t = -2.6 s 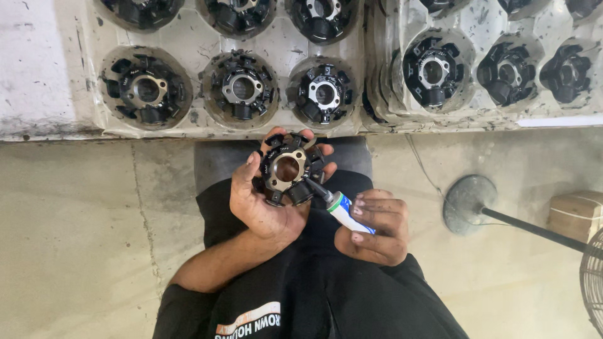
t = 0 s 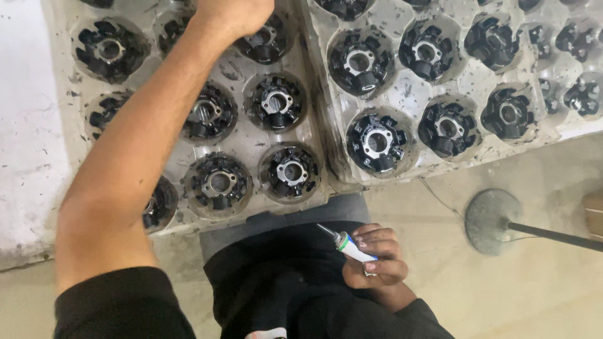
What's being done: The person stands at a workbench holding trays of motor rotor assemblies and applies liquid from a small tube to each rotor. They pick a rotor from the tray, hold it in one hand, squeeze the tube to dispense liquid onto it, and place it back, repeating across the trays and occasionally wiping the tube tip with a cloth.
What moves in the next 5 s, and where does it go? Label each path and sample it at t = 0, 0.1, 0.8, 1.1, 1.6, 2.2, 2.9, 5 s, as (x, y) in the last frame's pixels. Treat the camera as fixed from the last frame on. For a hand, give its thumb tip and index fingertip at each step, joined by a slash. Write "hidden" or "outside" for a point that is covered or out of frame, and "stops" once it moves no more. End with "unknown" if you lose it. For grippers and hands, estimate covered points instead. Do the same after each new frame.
small white and blue adhesive tube: (351, 248) (353, 250) (341, 267) (323, 270) (343, 270) (340, 271) (343, 273) (360, 221)
black rotor with metal hub: hidden hidden (218, 225) (252, 237) (285, 247) (287, 249) (291, 239) hidden
right hand: (345, 252)/(371, 261) (349, 260)/(375, 263) (341, 270)/(367, 279) (322, 273)/(348, 268) (342, 278)/(361, 283) (336, 286)/(350, 288) (335, 287)/(351, 290) (356, 223)/(378, 230)

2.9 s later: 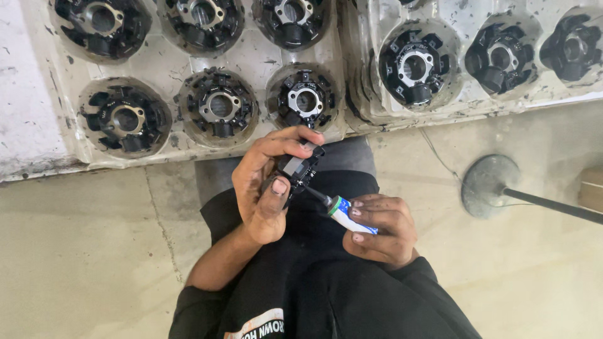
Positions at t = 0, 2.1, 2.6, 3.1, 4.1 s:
small white and blue adhesive tube: (348, 216) (370, 164) (364, 172) (366, 161) (336, 213)
right hand: (338, 229)/(356, 232) (365, 166)/(389, 174) (359, 162)/(381, 171) (366, 158)/(387, 168) (336, 216)/(352, 227)

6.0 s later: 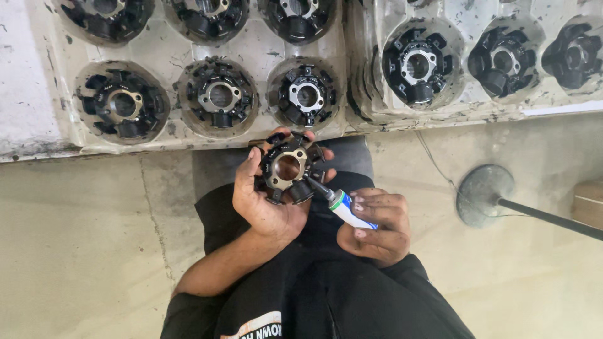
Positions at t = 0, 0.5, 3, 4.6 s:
small white and blue adhesive tube: (349, 211) (346, 211) (349, 187) outside
right hand: (337, 222)/(362, 229) (338, 221)/(359, 229) (343, 193)/(367, 199) (300, 190)/(316, 188)

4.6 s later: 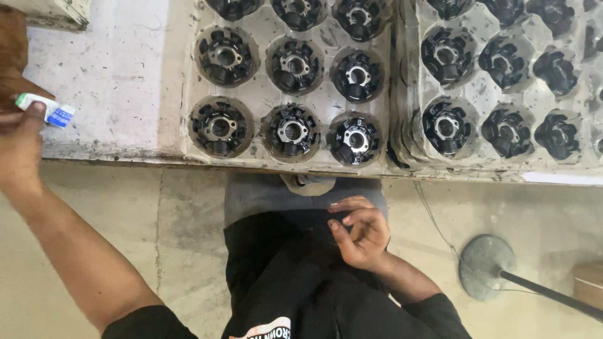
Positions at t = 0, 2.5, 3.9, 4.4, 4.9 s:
clear plastic tray of rotors: (294, 52) (248, 47) (401, 64) (444, 50) (463, 51)
left hand: (38, 89)/(27, 101) (149, 179)/(132, 156) (324, 167)/(310, 145) (383, 183)/(369, 170) (455, 194)/(456, 171)
right hand: (335, 222)/(352, 220) outside outside/(583, 13) unknown

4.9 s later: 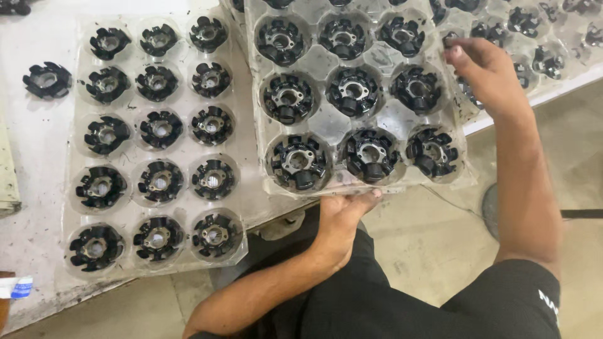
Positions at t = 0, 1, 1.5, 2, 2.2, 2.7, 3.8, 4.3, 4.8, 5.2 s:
small white and blue adhesive tube: (13, 287) (13, 287) (13, 287) (13, 287) (13, 287) (13, 287) (24, 267) (41, 239) (45, 268) (55, 294)
clear plastic tray of rotors: (347, 61) (355, 72) (388, 63) (374, 65) (380, 66) (346, 56) stops
stained orange-brown cloth: (5, 306) (5, 306) (5, 306) (5, 306) (5, 306) (5, 306) outside outside (15, 293) (28, 293)
left hand: (373, 196)/(368, 174) (335, 197)/(284, 151) (370, 197)/(373, 187) (324, 173)/(328, 162) (328, 166)/(327, 147) (117, 258)/(92, 255) outside unknown
right hand: (452, 53)/(450, 42) (481, 161)/(517, 144) (532, 107)/(544, 94) (494, 85)/(512, 73) (485, 81)/(504, 71) (331, 241)/(343, 227) (32, 276)/(6, 259) (51, 247)/(31, 231) (62, 275)/(37, 259) (72, 296)/(37, 294)

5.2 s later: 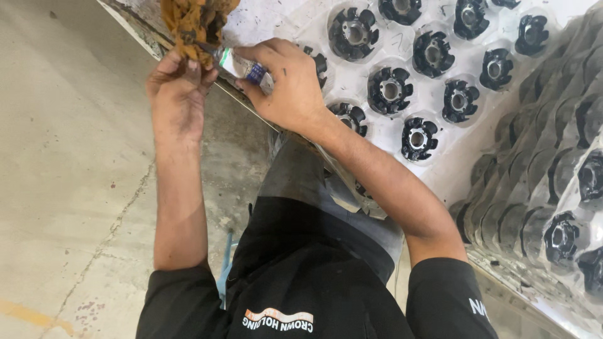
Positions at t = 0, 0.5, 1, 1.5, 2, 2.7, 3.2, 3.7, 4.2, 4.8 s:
small white and blue adhesive tube: (240, 66) (254, 105) (304, 142) (308, 179) (319, 196) (338, 212) (345, 225) (349, 226) (357, 232) (359, 226)
stained orange-brown cloth: (196, 24) (208, 43) (250, 112) (294, 159) (309, 174) (332, 192) (334, 199) (344, 208) (356, 207) (359, 209)
left hand: (195, 60)/(193, 49) (209, 101)/(210, 85) (256, 138)/(249, 132) (268, 152)/(267, 145) (276, 170)/(276, 161) (285, 189)/(289, 179) (287, 189)/(284, 182) (294, 202)/(289, 194) (303, 198)/(299, 183) (308, 209)/(300, 190)
right hand: (242, 81)/(238, 50) (255, 118)/(245, 88) (303, 148)/(302, 125) (305, 183)/(313, 178) (313, 194)/(320, 195) (313, 221)/(316, 210) (330, 232)/(325, 221) (336, 230)/(323, 223) (345, 242)/(339, 237) (340, 235)/(338, 218)

